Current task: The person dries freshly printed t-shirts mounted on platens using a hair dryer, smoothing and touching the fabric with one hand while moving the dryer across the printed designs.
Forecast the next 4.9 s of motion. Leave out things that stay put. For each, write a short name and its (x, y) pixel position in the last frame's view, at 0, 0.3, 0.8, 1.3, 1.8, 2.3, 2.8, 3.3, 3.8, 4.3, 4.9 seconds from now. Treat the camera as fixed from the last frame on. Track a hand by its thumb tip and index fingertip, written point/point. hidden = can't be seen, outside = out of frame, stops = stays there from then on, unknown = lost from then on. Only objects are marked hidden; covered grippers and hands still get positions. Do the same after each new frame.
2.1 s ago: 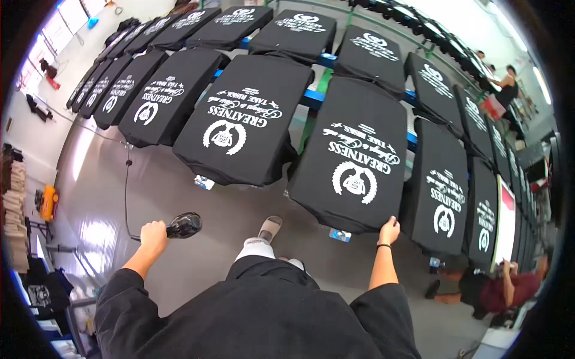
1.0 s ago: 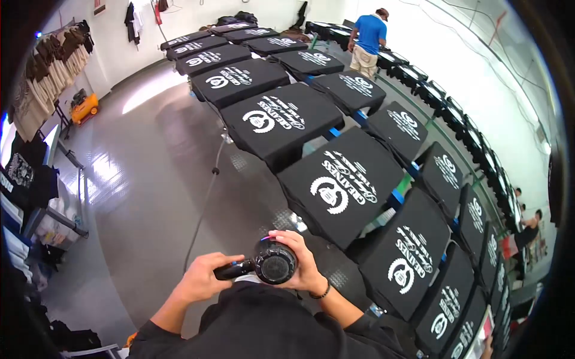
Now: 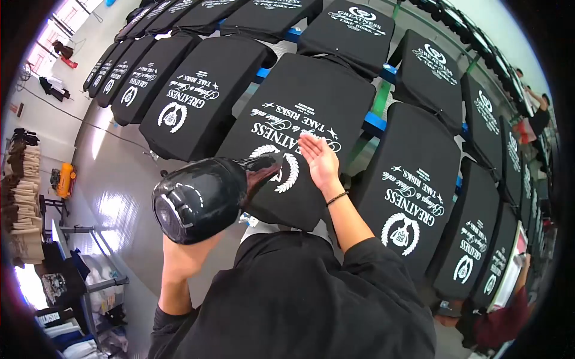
black hair dryer: (208, 196) (240, 160) (241, 172) (234, 133) (289, 128) (312, 144) (281, 127) (230, 98) (263, 108) (310, 119) (250, 86)
left hand: (212, 227)/(211, 223) (247, 187)/(243, 188) (250, 199)/(248, 202) (240, 156)/(235, 163) (291, 154)/(284, 155) (290, 187)/(290, 162) (278, 158)/(275, 157) (231, 122)/(229, 125) (261, 134)/(258, 139) (307, 145)/(304, 145) (248, 109)/(248, 112)
right hand: (324, 137)/(306, 134) (347, 137)/(338, 132) (335, 154)/(346, 144) (334, 155)/(343, 144) (337, 155)/(345, 145) (338, 155)/(344, 145) (340, 155)/(345, 145) (341, 156)/(352, 147) (350, 156)/(353, 149) (353, 159)/(357, 149) (343, 156)/(351, 145)

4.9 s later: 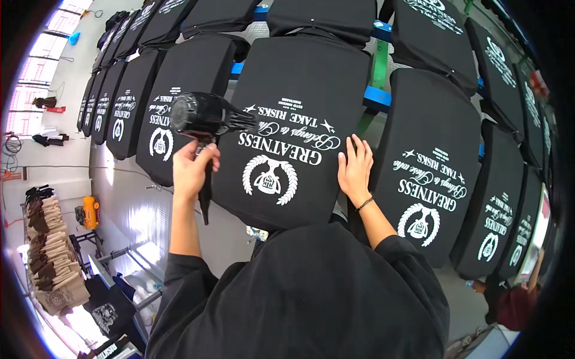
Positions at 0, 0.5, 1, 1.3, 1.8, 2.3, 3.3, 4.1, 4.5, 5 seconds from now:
black hair dryer: (208, 117) (204, 95) (288, 91) (242, 76) (225, 109) (294, 105) (202, 96) (258, 79) (200, 113) (271, 143)
left hand: (213, 145)/(215, 146) (212, 119)/(213, 125) (286, 122)/(285, 128) (249, 103)/(247, 111) (232, 140)/(231, 144) (298, 142)/(296, 147) (213, 123)/(214, 130) (258, 110)/(257, 117) (210, 137)/(211, 142) (272, 181)/(271, 183)
right hand: (343, 155)/(350, 139) (339, 154)/(350, 137) (349, 144)/(357, 130) (332, 150)/(338, 131) (321, 144)/(329, 124) (343, 152)/(350, 134) (322, 144)/(329, 123) (326, 144)/(335, 123) (332, 156)/(346, 135) (338, 170)/(355, 152)

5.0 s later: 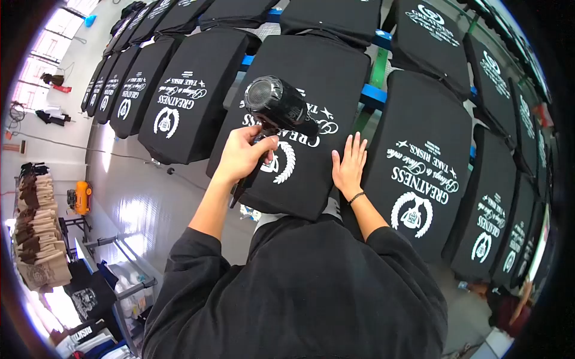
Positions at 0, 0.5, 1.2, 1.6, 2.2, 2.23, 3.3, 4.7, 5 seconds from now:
black hair dryer: (278, 106) (261, 115) (247, 119) (281, 119) (199, 107) (194, 107) (251, 151) (435, 208) (427, 224)
left hand: (275, 140)/(274, 144) (263, 147)/(261, 152) (248, 151)/(247, 155) (280, 149)/(277, 154) (207, 130)/(207, 136) (204, 129)/(204, 135) (251, 181)/(250, 186) (429, 235)/(422, 233) (422, 251)/(416, 254)
right hand: (334, 152)/(351, 136) (311, 157)/(320, 138) (323, 162)/(329, 146) (330, 172)/(338, 157) (308, 159)/(318, 140) (308, 159)/(318, 140) (373, 221)/(376, 218) (435, 230)/(442, 217) (439, 230)/(445, 217)

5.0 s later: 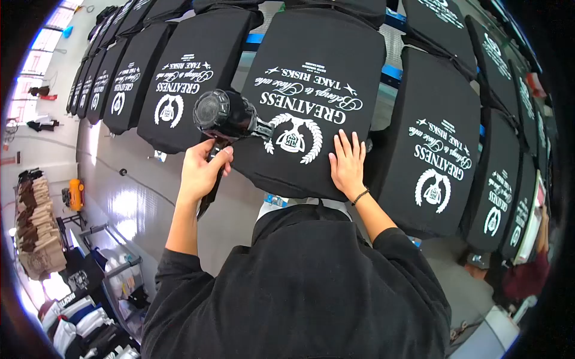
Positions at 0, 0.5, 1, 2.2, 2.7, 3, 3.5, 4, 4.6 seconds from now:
black hair dryer: (226, 117) (261, 102) (287, 137) (291, 108) (257, 120) (257, 129) (250, 105) (223, 142) (293, 125)
left hand: (231, 148)/(230, 154) (264, 135)/(261, 141) (286, 172)/(282, 175) (291, 142)/(287, 146) (258, 155)/(255, 159) (255, 162)/(253, 167) (256, 135)/(252, 141) (229, 173)/(228, 180) (289, 162)/(285, 165)
right hand: (333, 154)/(337, 136) (341, 157)/(345, 139) (354, 163)/(360, 147) (354, 163)/(360, 147) (349, 162)/(355, 146) (346, 162)/(351, 146) (335, 162)/(340, 145) (318, 158)/(320, 136) (342, 156)/(348, 137)

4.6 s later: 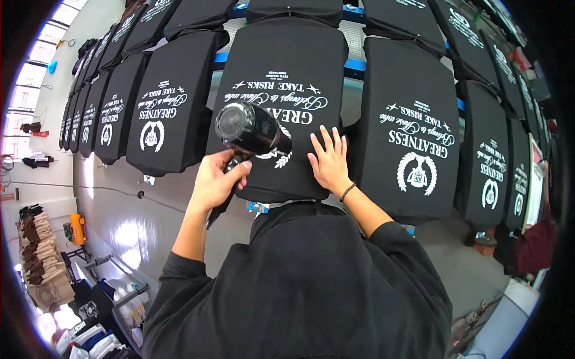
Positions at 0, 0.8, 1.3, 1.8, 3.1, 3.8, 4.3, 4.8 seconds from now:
black hair dryer: (249, 130) (182, 98) (272, 89) (262, 88) (190, 94) (267, 62) (286, 64) (184, 78)
left hand: (249, 164)/(247, 168) (189, 125)/(189, 130) (271, 122)/(269, 128) (265, 120)/(264, 123) (197, 118)/(199, 123) (268, 91)/(267, 97) (287, 92)/(285, 99) (191, 99)/(193, 106)
right hand: (312, 154)/(314, 135) (286, 161)/(287, 141) (328, 144)/(335, 123) (322, 136)/(327, 115) (307, 134)/(311, 113) (328, 131)/(338, 108) (326, 129)/(337, 107) (320, 123)/(330, 103)

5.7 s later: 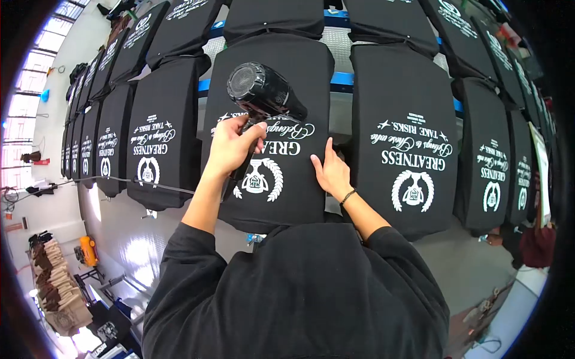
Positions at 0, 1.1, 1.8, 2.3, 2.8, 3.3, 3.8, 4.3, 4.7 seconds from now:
black hair dryer: (261, 93) (224, 76) (194, 99) (172, 157) (207, 230) (349, 263) (438, 190) (422, 234) (443, 197)
left hand: (265, 123)/(263, 133) (229, 100)/(229, 110) (202, 125)/(203, 133) (183, 182)/(184, 186) (218, 254)/(220, 254) (347, 287)/(344, 287) (436, 219)/(431, 221) (427, 253)/(422, 257) (444, 221)/(438, 225)
right hand: (314, 158)/(332, 139) (305, 163)/(333, 141) (299, 149)/(308, 124) (299, 152)/(314, 127) (334, 196)/(336, 179) (406, 220)/(406, 213) (447, 194)/(453, 179) (448, 184)/(454, 167) (452, 188)/(457, 172)

